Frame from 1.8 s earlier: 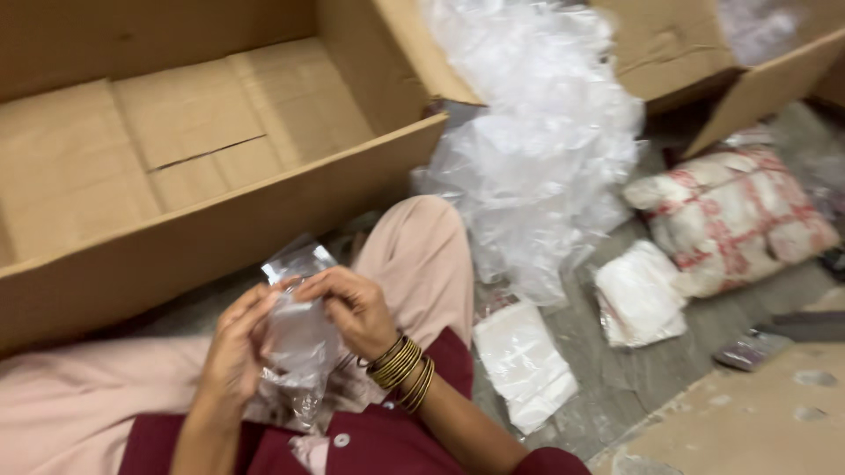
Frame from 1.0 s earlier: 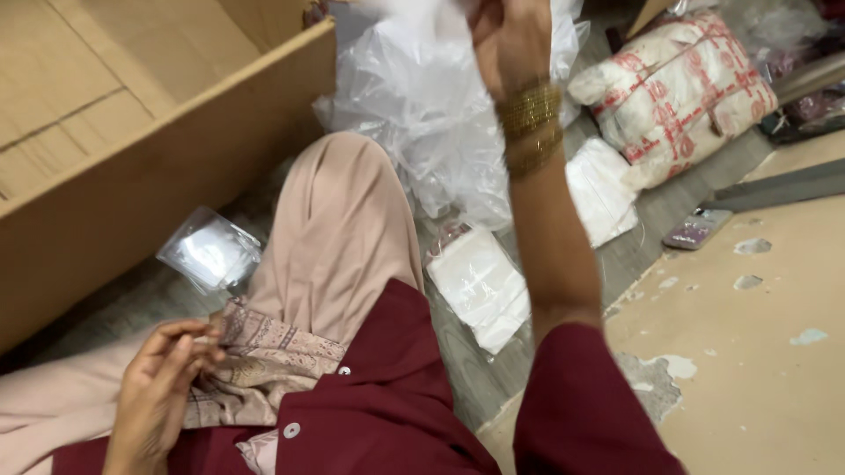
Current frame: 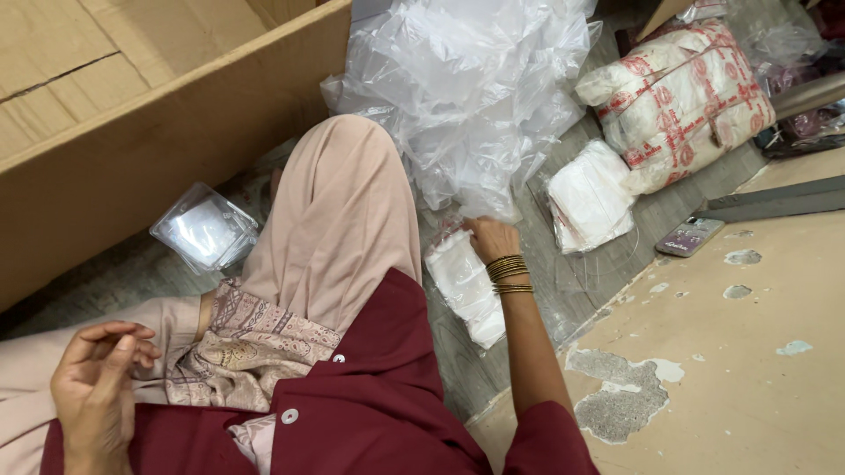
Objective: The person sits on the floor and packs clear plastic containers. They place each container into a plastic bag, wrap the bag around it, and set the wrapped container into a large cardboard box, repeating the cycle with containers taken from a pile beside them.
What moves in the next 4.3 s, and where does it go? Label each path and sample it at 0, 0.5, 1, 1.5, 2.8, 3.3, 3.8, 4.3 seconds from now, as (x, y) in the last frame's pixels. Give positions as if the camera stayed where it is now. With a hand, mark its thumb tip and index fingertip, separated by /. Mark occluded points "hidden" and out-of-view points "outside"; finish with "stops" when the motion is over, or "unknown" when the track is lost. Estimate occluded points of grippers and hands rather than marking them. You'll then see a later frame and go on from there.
red-printed packet of plastic bags: (466, 282) (468, 284) (470, 283) (459, 258) (389, 272) (422, 287) (446, 259) (462, 251)
left hand: (130, 342)/(128, 339) (134, 339)/(134, 335) (138, 339)/(139, 330) (145, 338)/(144, 326) (320, 299)/(339, 288) (351, 297)/(350, 300) (344, 291)/(342, 291) (313, 289)/(320, 286)
right hand: (474, 235)/(466, 225) (466, 244)/(466, 233) (469, 238)/(472, 233) (474, 219)/(475, 204) (279, 369)/(286, 349) (394, 255)/(384, 216) (426, 271)/(462, 276) (555, 257)/(542, 258)

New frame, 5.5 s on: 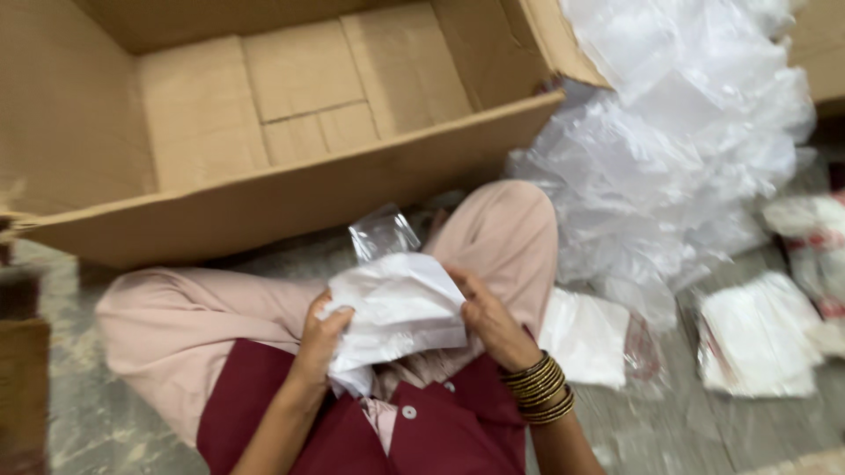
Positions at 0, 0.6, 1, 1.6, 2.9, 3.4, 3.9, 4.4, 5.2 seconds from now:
bunch of white plastic bags: (395, 310) (387, 300) (381, 310) hidden (317, 313) (355, 312) (353, 313) (358, 323) (388, 310)
left hand: (352, 309)/(360, 288) (347, 308)/(348, 280) (321, 310)/(324, 293) (319, 316)/(313, 306) (260, 286)/(256, 272) (308, 309)/(299, 279) (350, 274)/(359, 274) (358, 272)/(364, 267) (376, 260)/(381, 253)
right hand: (462, 302)/(455, 271) (442, 279)/(433, 267) (444, 299)/(439, 297) (290, 393)/(286, 381) (369, 296)/(358, 301) (393, 296)/(387, 299) (368, 284)/(369, 263) (362, 279)/(362, 268) (405, 257)/(396, 257)

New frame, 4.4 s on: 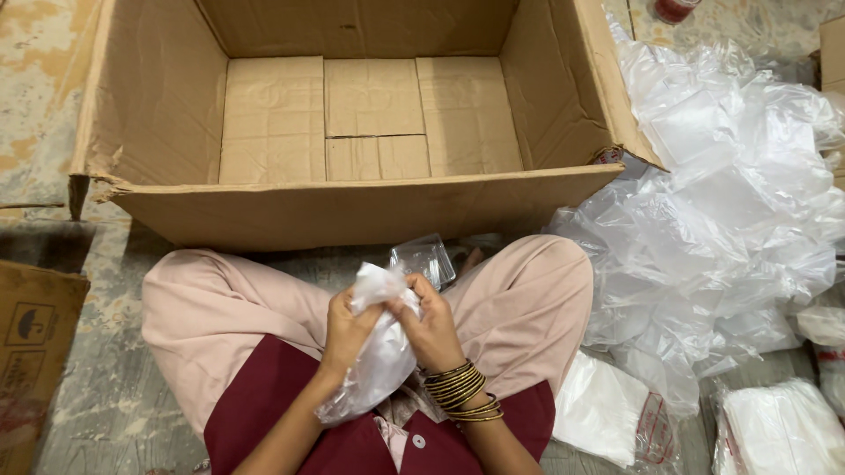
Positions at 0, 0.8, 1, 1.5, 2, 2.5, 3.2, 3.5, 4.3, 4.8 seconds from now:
bunch of white plastic bags: (374, 343) (403, 336) (397, 325) (385, 343) (381, 355) (385, 353) (334, 315) (329, 319) (322, 317) (346, 340)
clear container wrapped in a plastic bag: hidden hidden hidden hidden hidden hidden (421, 304) (415, 303) (397, 289) (383, 323)
left hand: (384, 293)/(390, 289) (402, 284)/(408, 278) (397, 271)/(404, 269) (386, 283)/(396, 293) (389, 293)/(393, 290) (391, 286)/(394, 295) (419, 270)/(416, 256) (409, 270)/(403, 235) (388, 247)/(390, 248) (378, 274)/(383, 277)
right hand: (388, 300)/(390, 290) (430, 287)/(421, 285) (437, 283)/(424, 281) (424, 292)/(420, 289) (408, 296)/(406, 300) (422, 288)/(414, 299) (458, 274)/(457, 256) (452, 273)/(452, 266) (433, 266)/(424, 242) (407, 299)/(399, 296)

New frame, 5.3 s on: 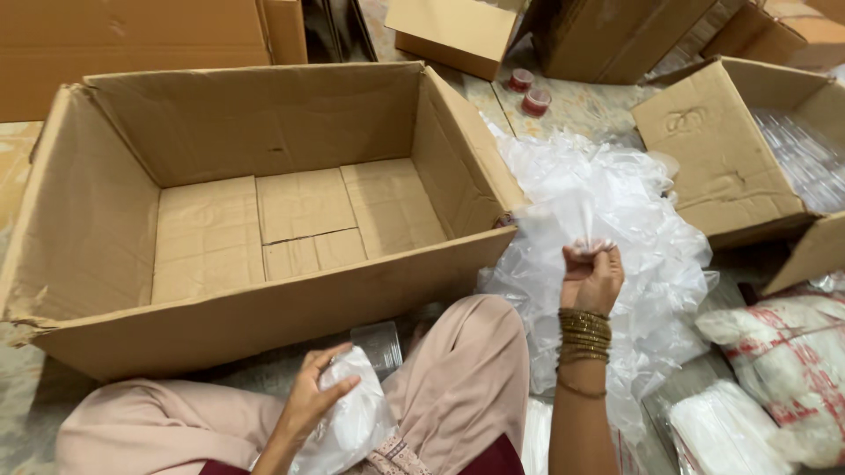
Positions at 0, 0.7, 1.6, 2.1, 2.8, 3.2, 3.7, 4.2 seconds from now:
bunch of white plastic bags: (343, 420) (338, 392) (285, 447) (323, 416) (336, 433) stops
stack of clear plastic containers: (378, 346) (378, 346) (365, 358) (352, 357) (355, 343) stops
left hand: (352, 380)/(349, 359) (328, 347)/(334, 347) (226, 397)/(248, 404) (301, 374)/(303, 361) (326, 366)/(327, 365) (318, 365)/(322, 369) (329, 369)/(323, 371) (326, 369)/(328, 371)
right hand: (591, 248)/(591, 247) (352, 368)/(352, 346) (355, 369)/(390, 322) (358, 358)/(362, 334) (346, 374)/(351, 362) (343, 374)/(348, 381) (348, 366)/(351, 370) (347, 368)/(354, 370)

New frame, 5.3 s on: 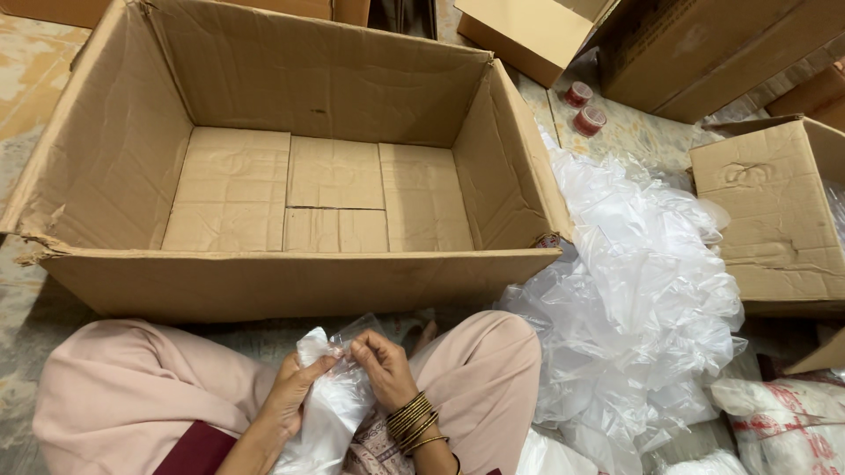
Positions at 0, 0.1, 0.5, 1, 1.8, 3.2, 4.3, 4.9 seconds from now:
bunch of white plastic bags: (327, 409) (326, 409) (324, 423) (323, 419) (199, 450) (365, 435) (313, 379) (310, 426)
thin clear plastic bag: hidden hidden (362, 360) (356, 350) hidden hidden (385, 402) (375, 386)
left hand: (333, 356)/(331, 352) (327, 351)/(325, 354) (329, 372)/(334, 366) (349, 353)/(351, 332) outside outside (371, 358)/(404, 320) (350, 373)/(353, 371)
right hand: (353, 346)/(352, 356) (351, 350)/(352, 359) (403, 329)/(399, 335) (376, 351)/(378, 324) (365, 352)/(366, 335) (374, 347)/(374, 329) (397, 344)/(381, 334) (407, 338)/(403, 334)

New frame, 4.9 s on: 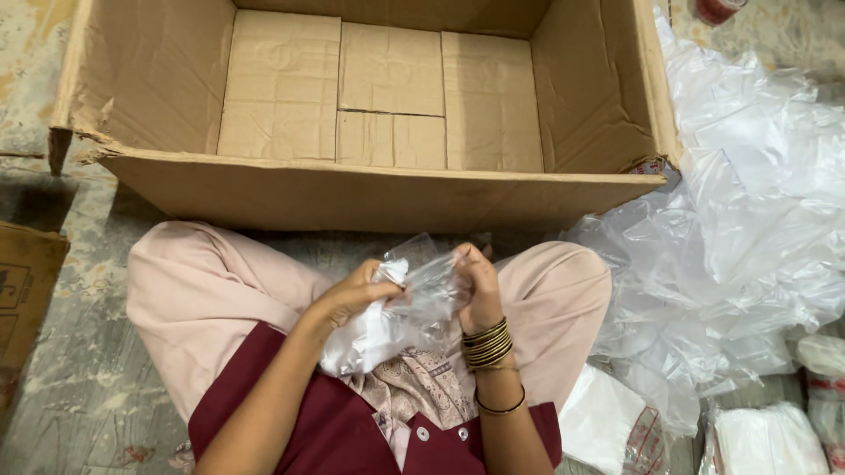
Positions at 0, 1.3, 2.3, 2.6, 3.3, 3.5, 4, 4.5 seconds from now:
bunch of white plastic bags: (363, 330) (369, 296) (353, 308) (354, 302) (346, 321) (348, 330) (370, 323) (365, 331)
thin clear plastic bag: (425, 301) (404, 262) (396, 263) (395, 268) (368, 256) (360, 259) (389, 279) (404, 297)
left hand: (401, 287)/(404, 285) (396, 239)/(393, 240) (370, 234)/(384, 246) (372, 232)/(379, 242) (362, 251)/(377, 259) (365, 259)/(378, 267) (387, 263)/(394, 269) (388, 262)/(398, 273)
right hand: (459, 259)/(455, 255) (419, 268)/(418, 244) (399, 258)/(398, 243) (399, 256)/(394, 252) (397, 269)/(397, 250) (409, 277)/(407, 250) (413, 261)/(411, 262) (427, 280)/(429, 252)

